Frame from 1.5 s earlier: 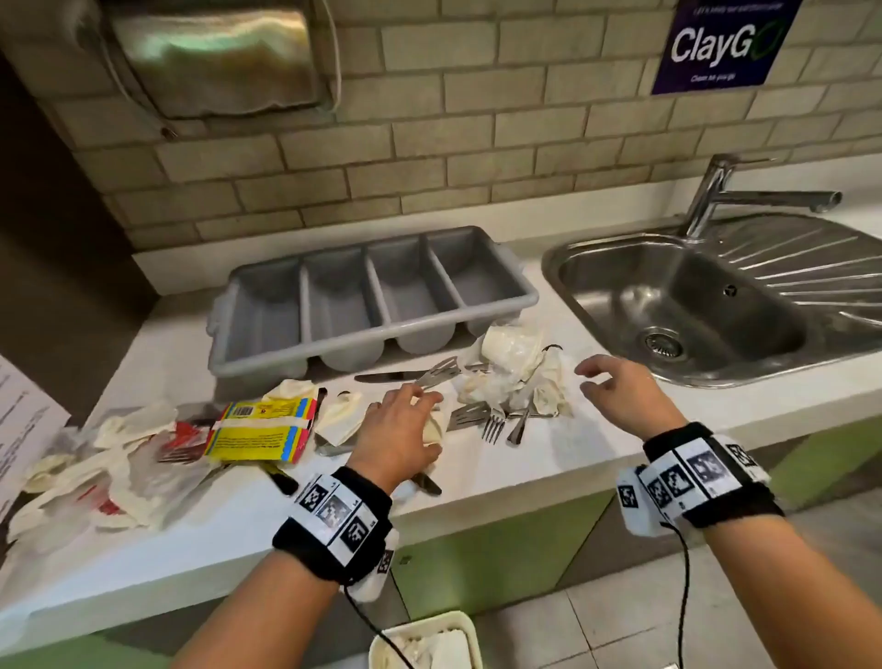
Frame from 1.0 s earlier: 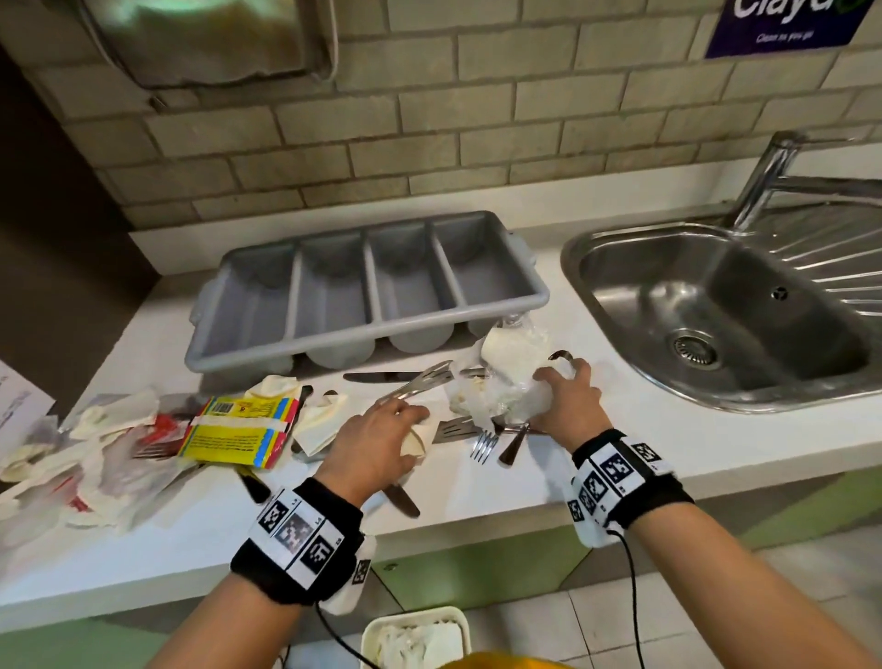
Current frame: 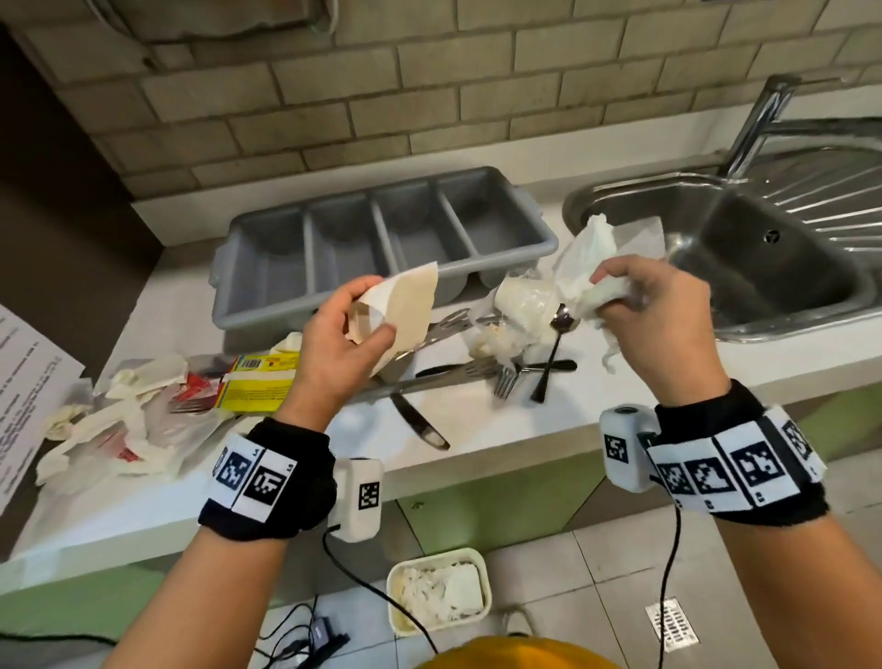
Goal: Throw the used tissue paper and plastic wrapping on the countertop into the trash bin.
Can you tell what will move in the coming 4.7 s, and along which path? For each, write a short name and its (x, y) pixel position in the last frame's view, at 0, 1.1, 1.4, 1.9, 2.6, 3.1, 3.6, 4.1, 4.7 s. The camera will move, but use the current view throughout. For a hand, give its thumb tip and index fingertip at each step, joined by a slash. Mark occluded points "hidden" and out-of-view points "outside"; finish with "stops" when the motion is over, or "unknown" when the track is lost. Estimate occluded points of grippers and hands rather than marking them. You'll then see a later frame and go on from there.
cream flattened paper cup: (400, 306) (421, 566) (423, 598) (418, 589) (418, 589) hidden hidden hidden hidden
crumpled white tissue: (597, 265) (421, 611) (445, 603) (428, 591) (456, 582) stops
clear crumpled plastic wrap: (496, 338) (496, 338) (496, 338) (496, 338) (496, 338) (496, 338) (510, 344) (501, 301) (491, 297)
left hand: (390, 334)/(384, 283) (417, 635)/(418, 618) (426, 614)/(424, 583) (403, 612)/(406, 595) (424, 626)/(434, 616) (471, 523)/(483, 506) (521, 320)/(491, 292) (517, 335)/(499, 312) (482, 324)/(478, 317)
right hand: (608, 312)/(585, 285) (474, 637)/(449, 630) (470, 611)/(451, 607) (442, 584)/(433, 581) (497, 637)/(489, 618) (533, 532)/(526, 506) (595, 340)/(585, 329) (568, 295)/(569, 277) (548, 295)/(550, 271)

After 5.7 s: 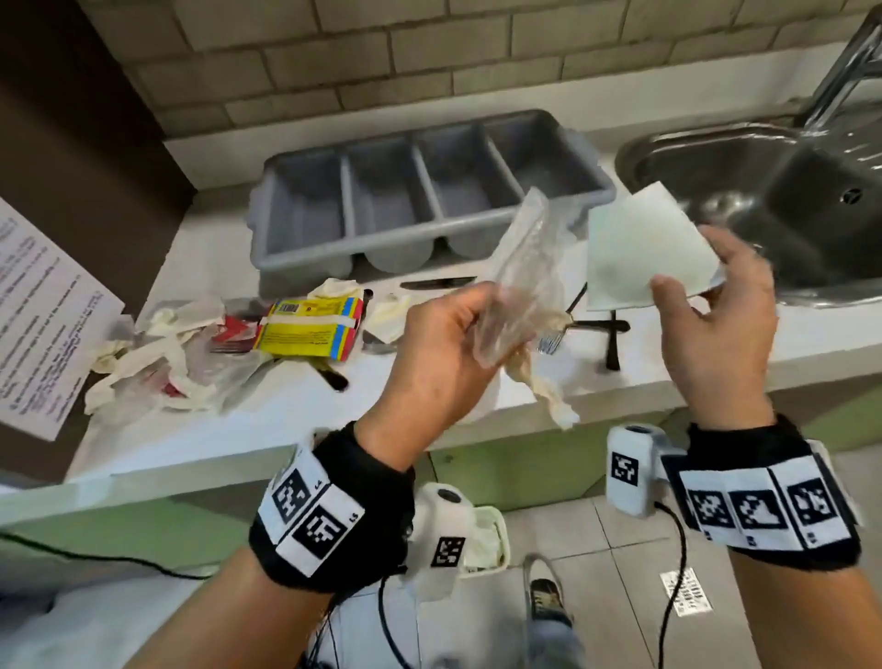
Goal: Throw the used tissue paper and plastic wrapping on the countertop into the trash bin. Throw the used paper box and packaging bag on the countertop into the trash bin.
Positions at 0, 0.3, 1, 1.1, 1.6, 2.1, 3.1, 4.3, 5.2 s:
clear crumpled plastic wrap: (522, 287) (468, 544) (467, 540) (466, 538) (450, 528) (445, 545) stops
white flattened paper cup: (645, 248) (579, 452) (497, 521) (491, 525) (475, 533) (484, 542) stops
yellow snack packet: (310, 327) (310, 327) (310, 327) (310, 327) (310, 327) (310, 327) (310, 327) (315, 293) (456, 490)
white flattened paper cup: (387, 316) (387, 316) (387, 316) (387, 316) (387, 316) (387, 316) (387, 316) (389, 275) (562, 437)
left hand: (532, 325)/(534, 308) (468, 558)/(472, 553) (453, 539)/(453, 545) (456, 534)/(457, 532) (445, 542)/(442, 529) (459, 547)/(452, 525) (391, 352)/(391, 332) (291, 307)/(302, 276) (432, 498)/(440, 477)
right hand: (658, 276)/(695, 227) (599, 483)/(629, 443) (513, 540)/(512, 516) (503, 542)/(499, 519) (483, 548)/(476, 541) (505, 563)/(495, 552) (488, 371)/(470, 359) (425, 274)/(405, 271) (587, 454)/(582, 438)

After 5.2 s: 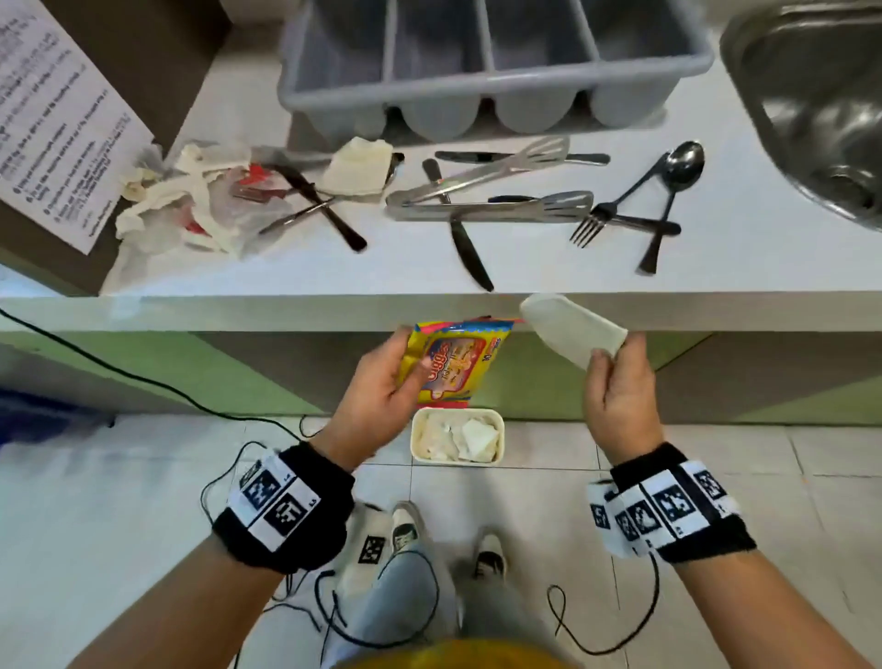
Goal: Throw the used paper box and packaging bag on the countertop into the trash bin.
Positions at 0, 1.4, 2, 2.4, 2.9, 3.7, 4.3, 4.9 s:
yellow snack packet: (453, 359) (457, 431) stops
white flattened paper cup: (572, 328) (483, 432) stops
crushed cream paper cup: (356, 168) (356, 168) (356, 168) (356, 168) (356, 168) (351, 172) (348, 166) (336, 79)
cream flattened paper cup: (212, 157) (212, 157) (212, 157) (212, 157) (212, 157) (227, 155) (216, 148) (175, 22)
left hand: (428, 360)/(440, 344) (436, 444)/(439, 431) (468, 438)/(477, 429) (463, 327)/(475, 308) (211, 212)/(205, 197) (218, 152)/(196, 142) (185, 130)/(181, 125) (177, 53)/outside
right hand: (594, 347)/(593, 332) (483, 458)/(483, 442) (514, 452)/(506, 437) (505, 357)/(491, 337) (388, 231)/(374, 201) (364, 185)/(376, 147) (371, 146)/(368, 133) (371, 101)/(370, 27)

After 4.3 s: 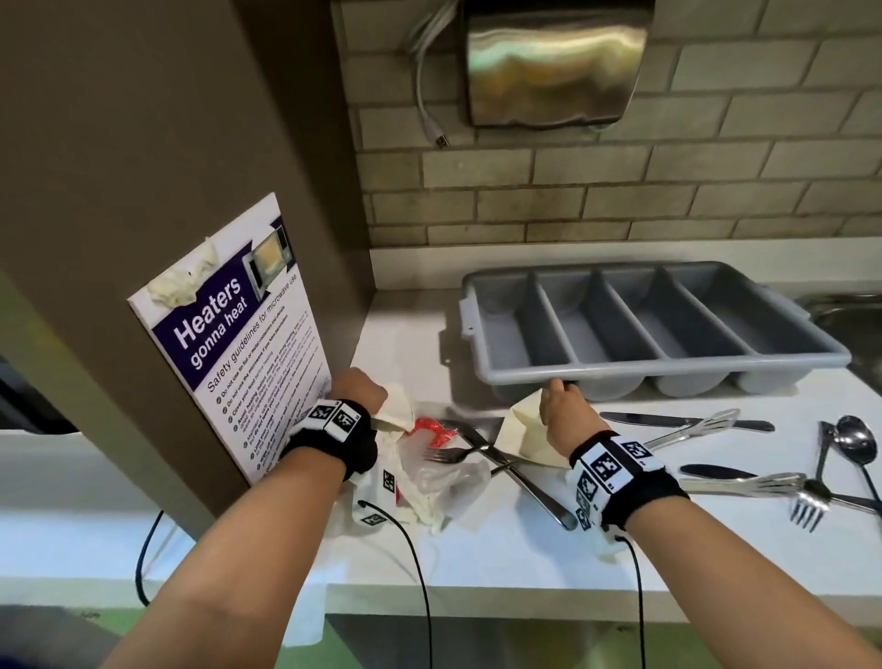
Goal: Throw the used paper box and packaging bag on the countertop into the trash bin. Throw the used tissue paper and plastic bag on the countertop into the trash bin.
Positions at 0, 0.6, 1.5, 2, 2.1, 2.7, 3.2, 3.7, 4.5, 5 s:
crushed cream paper cup: (528, 429) (618, 399) outside outside outside outside stops
cream flattened paper cup: (394, 406) (503, 362) outside outside outside outside stops
tissue strips with thin plastic: (420, 483) (420, 483) (420, 483) (420, 483) (420, 483) (420, 483) (420, 483) (420, 483) (384, 472) (392, 448)
left hand: (374, 392)/(362, 384) (490, 380)/(473, 328) outside outside outside outside outside (599, 554)/(583, 519) (370, 549)/(339, 464) (405, 489)/(373, 422)
right hand: (560, 416)/(546, 400) (657, 420)/(659, 367) outside outside outside outside outside (696, 642)/(655, 606) (436, 540)/(395, 468) (430, 460)/(415, 460)

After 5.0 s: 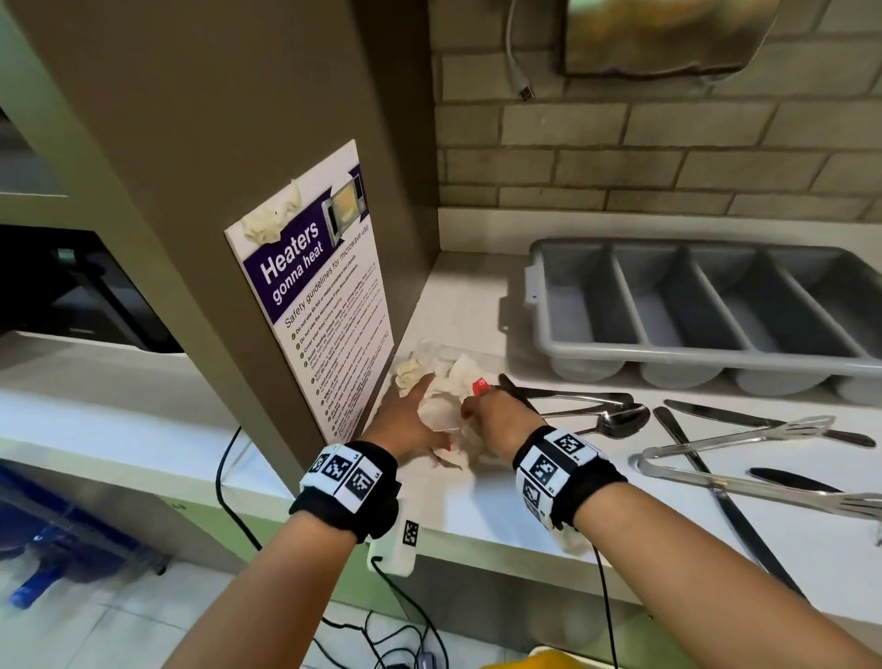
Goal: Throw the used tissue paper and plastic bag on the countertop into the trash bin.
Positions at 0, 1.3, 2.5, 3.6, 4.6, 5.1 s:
tissue strips with thin plastic: (444, 404) (443, 385) (738, 636) outside outside outside
small torn tissue strip: hidden (543, 402) outside outside outside outside
left hand: (452, 445)/(427, 378) (415, 383)/(417, 381) (698, 652)/(751, 640) outside outside/(584, 666) outside
right hand: (479, 422)/(464, 420) (557, 388)/(535, 394) outside outside outside outside

